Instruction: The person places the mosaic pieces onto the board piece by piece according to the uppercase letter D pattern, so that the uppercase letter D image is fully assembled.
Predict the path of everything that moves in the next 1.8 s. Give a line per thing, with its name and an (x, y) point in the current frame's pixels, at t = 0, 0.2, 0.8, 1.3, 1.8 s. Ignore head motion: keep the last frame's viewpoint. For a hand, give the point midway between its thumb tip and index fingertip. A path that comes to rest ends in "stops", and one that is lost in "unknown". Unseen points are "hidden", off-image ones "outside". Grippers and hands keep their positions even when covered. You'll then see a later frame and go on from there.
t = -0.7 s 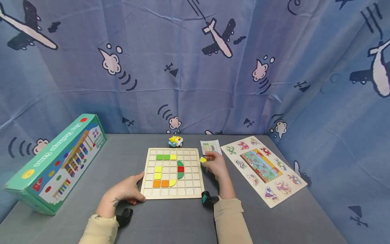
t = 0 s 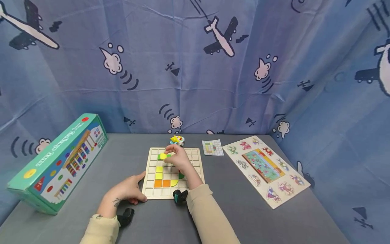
right hand: (172, 154) (168, 158) (168, 161) (171, 160) (200, 163)

